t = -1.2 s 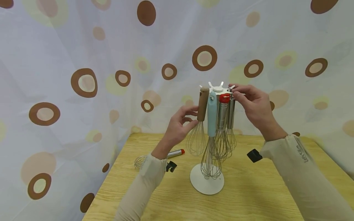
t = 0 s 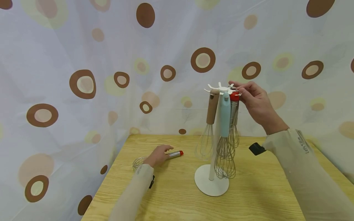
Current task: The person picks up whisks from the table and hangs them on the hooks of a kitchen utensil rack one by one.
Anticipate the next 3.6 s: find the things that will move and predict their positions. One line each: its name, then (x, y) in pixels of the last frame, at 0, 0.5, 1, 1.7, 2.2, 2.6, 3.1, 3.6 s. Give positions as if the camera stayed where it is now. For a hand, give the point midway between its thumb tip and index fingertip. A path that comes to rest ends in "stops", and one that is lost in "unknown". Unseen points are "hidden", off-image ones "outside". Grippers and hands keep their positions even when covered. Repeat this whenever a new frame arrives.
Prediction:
steel whisk with red cap: (168, 156) (168, 156) (170, 156) (182, 133) (191, 122) (197, 115) (200, 113) (207, 112)
left hand: (176, 150) (176, 153) (181, 153) (191, 129) (196, 115) (201, 106) (203, 105) (207, 108)

